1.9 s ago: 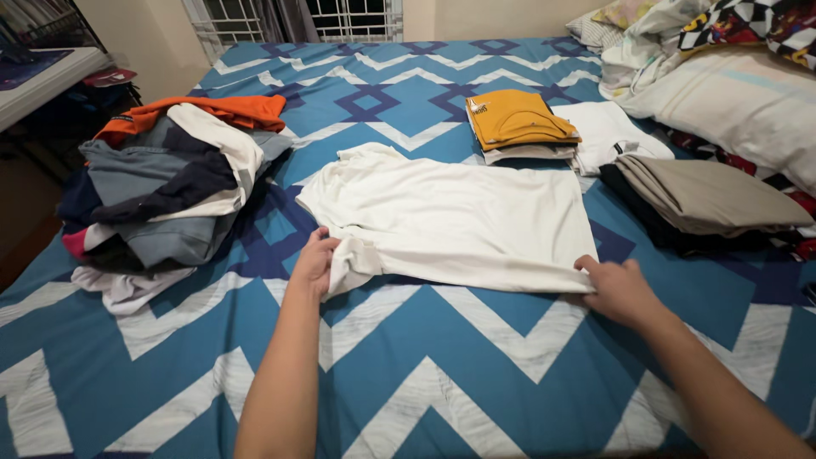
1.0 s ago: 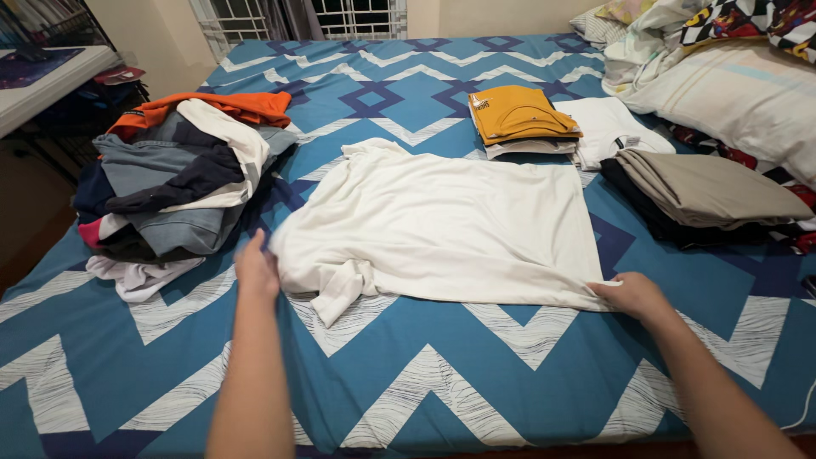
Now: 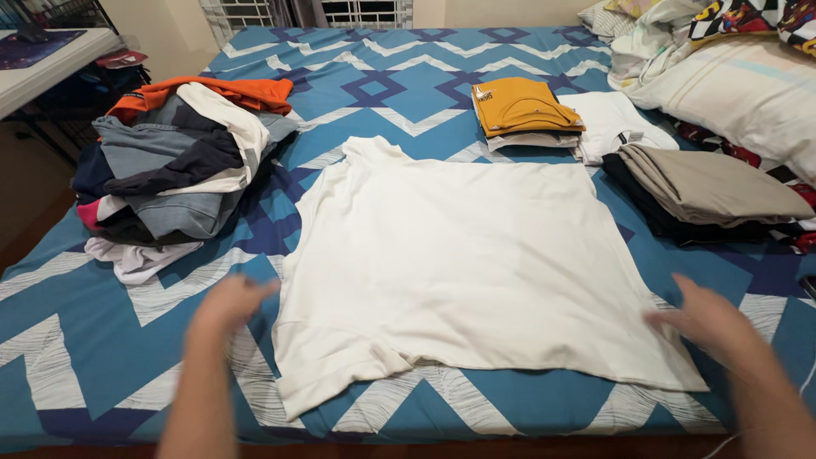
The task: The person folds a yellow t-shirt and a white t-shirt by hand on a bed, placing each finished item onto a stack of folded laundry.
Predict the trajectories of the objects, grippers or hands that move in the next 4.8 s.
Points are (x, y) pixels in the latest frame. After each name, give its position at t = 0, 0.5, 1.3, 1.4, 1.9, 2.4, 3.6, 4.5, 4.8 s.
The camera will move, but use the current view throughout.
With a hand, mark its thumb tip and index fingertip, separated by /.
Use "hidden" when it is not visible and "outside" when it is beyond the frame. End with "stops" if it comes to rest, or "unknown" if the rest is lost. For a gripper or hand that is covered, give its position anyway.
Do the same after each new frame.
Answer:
white t-shirt with blue print: (462, 265) (450, 271) (458, 251) (458, 245) (460, 265) (461, 252) (466, 222) (472, 245) (470, 256)
left hand: (277, 288)/(256, 297) (255, 230)/(249, 230) (359, 122)/(356, 118) (363, 120)/(360, 112) (372, 191)/(349, 175) (294, 269)/(276, 258) (287, 154)/(296, 147) (306, 274)/(264, 268) (311, 258)/(304, 252)
right hand: (643, 322)/(676, 277) (588, 217)/(613, 209) (564, 157)/(566, 151) (568, 155)/(570, 149) (558, 201)/(573, 183) (607, 277)/(636, 253) (667, 209)/(662, 215) (661, 277)/(686, 264) (593, 281)/(610, 258)

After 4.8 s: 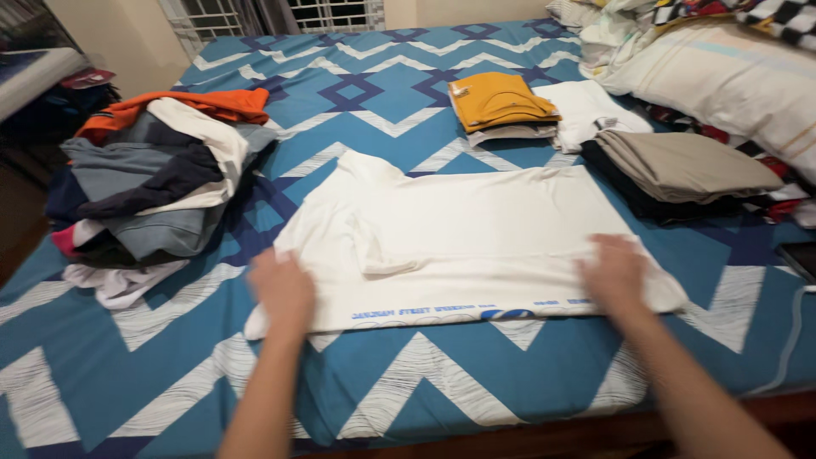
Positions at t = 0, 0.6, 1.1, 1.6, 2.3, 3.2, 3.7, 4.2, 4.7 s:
white t-shirt with blue print: (459, 249) (464, 243) (467, 247) (463, 249) (456, 248) (445, 252) (460, 243) (467, 246) (478, 245)
left hand: (301, 264)/(293, 258) (356, 222)/(351, 216) (354, 212)/(350, 210) (354, 217)/(349, 213) (453, 262)/(448, 258) (405, 309)/(394, 268) (311, 254)/(305, 253) (353, 216)/(348, 211) (322, 258)/(323, 246)
right hand: (579, 263)/(593, 239) (414, 235)/(419, 232) (414, 235)/(423, 235) (552, 254)/(560, 234) (618, 252)/(623, 240) (614, 274)/(620, 245) (462, 234)/(469, 222) (408, 232)/(424, 235) (417, 265)/(419, 257)

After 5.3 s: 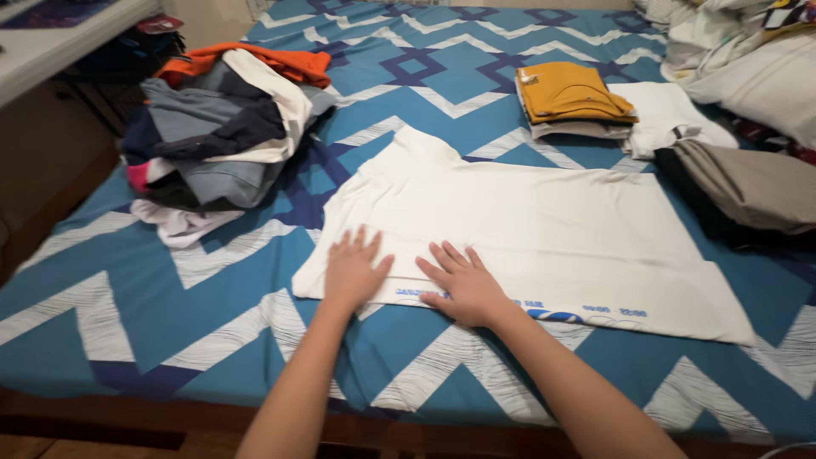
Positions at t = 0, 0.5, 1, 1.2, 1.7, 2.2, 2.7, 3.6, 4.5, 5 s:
white t-shirt with blue print: (510, 240) (504, 242) (497, 252) (498, 249) (505, 251) (513, 268) (510, 267) (520, 263) (521, 263) (530, 264)
left hand: (392, 259)/(379, 232) (381, 249)/(371, 226) (422, 163)/(393, 145) (424, 140)/(392, 129) (403, 126)/(400, 128) (380, 232)/(379, 226) (377, 246)/(379, 244) (394, 303)/(387, 291) (383, 280)/(384, 262) (379, 209)/(374, 200)
right hand: (425, 298)/(422, 258) (650, 280)/(663, 254) (611, 196)/(617, 176) (609, 187)/(615, 168) (610, 183)/(628, 180) (687, 267)/(671, 236) (718, 290)/(686, 251) (448, 260)/(441, 250) (477, 266)/(472, 262) (464, 213)/(465, 215)

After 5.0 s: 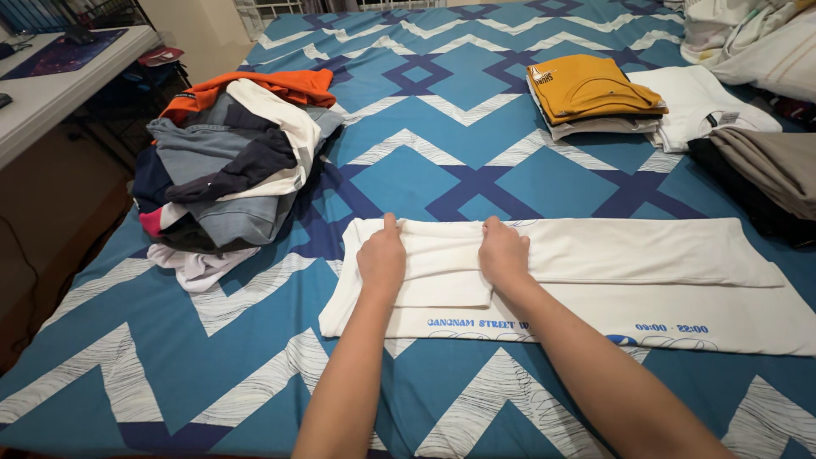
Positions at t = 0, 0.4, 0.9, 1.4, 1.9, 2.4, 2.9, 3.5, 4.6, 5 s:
white t-shirt with blue print: (561, 280) (553, 286) (520, 285) (522, 291) (522, 284) (481, 282) (496, 281) stops
left hand: (397, 232)/(391, 222) (486, 269)/(457, 215) (412, 231)/(375, 209) (419, 235)/(391, 216) (527, 261)/(514, 243) (705, 250)/(685, 217) (688, 223)/(689, 220) (619, 263)/(610, 253) (563, 296)/(543, 280) (342, 232)/(343, 223)
right hand: (486, 229)/(486, 231) (487, 235)/(488, 225) (637, 245)/(642, 220) (651, 244)/(672, 220) (657, 249)/(674, 224) (727, 340)/(763, 343) (741, 339)/(753, 329) (656, 269)/(653, 257) (632, 264)/(635, 242) (627, 267)/(641, 241)

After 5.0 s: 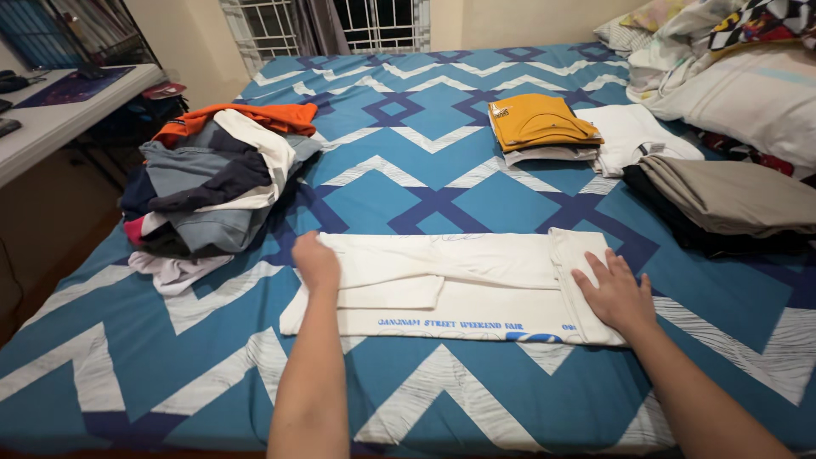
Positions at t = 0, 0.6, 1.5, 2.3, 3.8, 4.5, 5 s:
white t-shirt with blue print: (453, 287) (451, 294) (440, 290) (414, 287) (392, 275) (473, 256) (468, 254)
left hand: (315, 240)/(318, 232) (314, 240)/(315, 238) (585, 264)/(552, 234) (476, 220)/(474, 219) (325, 232)/(317, 235) (414, 256)/(394, 266) (424, 290)/(424, 286)
right hand: (576, 275)/(591, 253) (578, 285)/(594, 260) (589, 307)/(621, 284) (451, 312)/(459, 301) (449, 244)/(460, 240) (528, 297)/(541, 273) (531, 293)/(530, 291)

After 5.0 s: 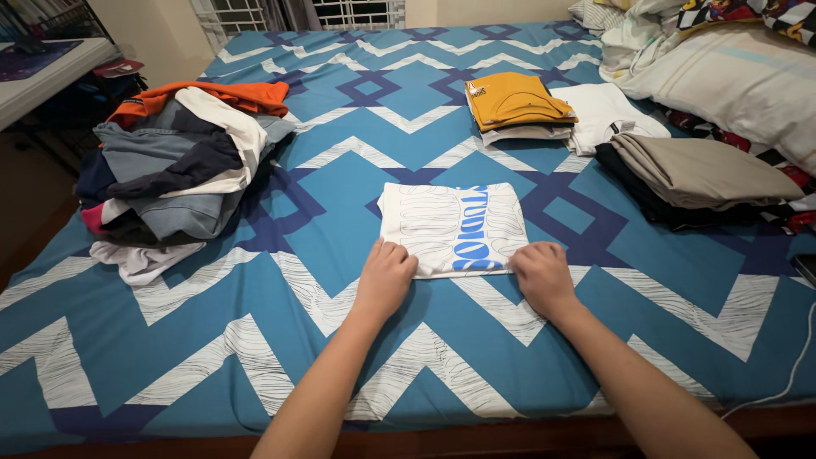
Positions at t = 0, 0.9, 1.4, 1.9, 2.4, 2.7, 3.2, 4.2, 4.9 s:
white t-shirt with blue print: (453, 229) (453, 230) (456, 231) (455, 236) (458, 234) (459, 233) (468, 228) (502, 218) (486, 210)
left hand: (411, 268)/(411, 264) (422, 282)/(424, 269) (383, 259)/(373, 250) (434, 200)/(405, 184) (434, 206)/(397, 189) (425, 259)/(381, 228) (406, 257)/(379, 260) (432, 158)/(431, 146) (416, 248)/(421, 232)
right hand: (515, 265)/(514, 263) (526, 268)/(528, 264) (519, 269)/(526, 270) (472, 195)/(489, 179) (500, 231)/(523, 212) (494, 260)/(522, 229) (399, 204)/(399, 186) (566, 138)/(557, 142) (561, 255)/(556, 239)

